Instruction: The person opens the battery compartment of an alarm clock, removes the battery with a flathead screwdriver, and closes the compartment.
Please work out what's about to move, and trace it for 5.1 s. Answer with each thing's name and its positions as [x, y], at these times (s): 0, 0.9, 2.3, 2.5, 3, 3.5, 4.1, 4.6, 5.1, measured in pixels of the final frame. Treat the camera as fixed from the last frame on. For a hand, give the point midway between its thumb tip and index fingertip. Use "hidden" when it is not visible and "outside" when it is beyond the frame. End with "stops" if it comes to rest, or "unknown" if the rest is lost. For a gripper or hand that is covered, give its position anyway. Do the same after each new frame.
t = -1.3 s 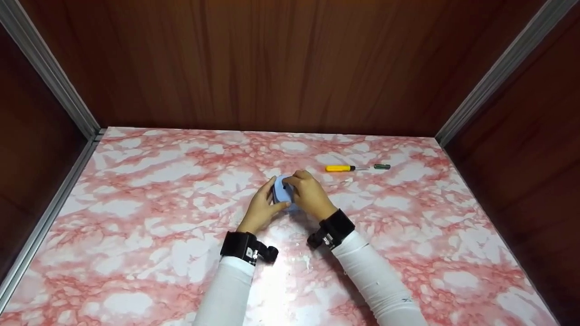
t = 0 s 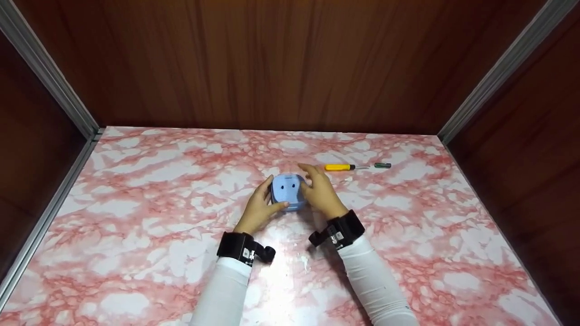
light blue alarm clock: [288, 192] [289, 191] [287, 171] [286, 173] [282, 177] stops
left hand: [284, 186] [284, 185] [273, 165] [272, 167] [270, 175] [272, 178] stops

